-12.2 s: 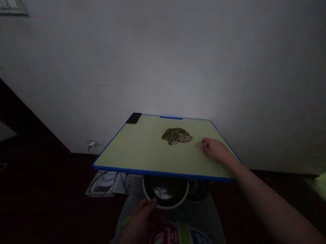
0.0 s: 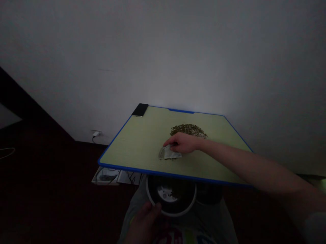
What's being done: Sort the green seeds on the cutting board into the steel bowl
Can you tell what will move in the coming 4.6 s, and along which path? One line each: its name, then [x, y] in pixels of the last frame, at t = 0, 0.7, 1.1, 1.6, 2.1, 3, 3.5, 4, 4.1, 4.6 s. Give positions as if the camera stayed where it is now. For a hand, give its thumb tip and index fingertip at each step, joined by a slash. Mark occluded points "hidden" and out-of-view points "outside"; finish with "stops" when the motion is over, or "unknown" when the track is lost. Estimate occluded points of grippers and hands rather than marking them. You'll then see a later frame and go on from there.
clear plastic scraper: [169, 153] [174, 167] [168, 153] [166, 165] [190, 153] [209, 144] [208, 144] [211, 142] [211, 142] [205, 143]
steel bowl: [171, 193] [173, 193] [173, 193] [172, 195] [173, 195] [160, 184] [163, 185] [167, 189] stops
left hand: [161, 203]/[161, 203] [162, 203]/[162, 200] [163, 202]/[163, 201] [162, 202]/[162, 201] [162, 203]/[162, 201] [152, 189]/[148, 188] [151, 190]/[150, 189] [179, 206]/[176, 213] [189, 202]/[187, 209] [192, 189]/[193, 193]
right hand: [174, 149]/[163, 148] [179, 164]/[168, 162] [174, 151]/[165, 148] [168, 158]/[158, 159] [198, 153]/[190, 149] [216, 145]/[211, 139] [216, 146]/[210, 139] [216, 143]/[211, 138] [217, 143]/[211, 138] [211, 142]/[207, 136]

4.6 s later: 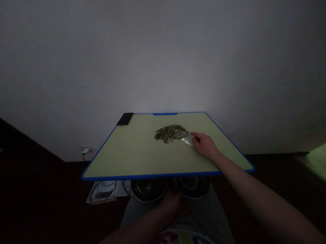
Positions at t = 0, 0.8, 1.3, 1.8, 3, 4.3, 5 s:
clear plastic scraper: [188, 140] [187, 138] [189, 138] [186, 137] [181, 135] [180, 136] [179, 136]
steel bowl: [191, 185] [182, 194] [175, 194] [174, 194] stops
left hand: [183, 187]/[185, 190] [170, 201]/[170, 202] [168, 203]/[171, 203] [169, 203]/[171, 202] [166, 202]/[168, 201] stops
right hand: [194, 139]/[190, 134] [192, 138]/[188, 134] [194, 138]/[190, 134] [192, 137]/[188, 133] [186, 134]/[182, 131] [184, 136]/[179, 132] [183, 136]/[177, 133]

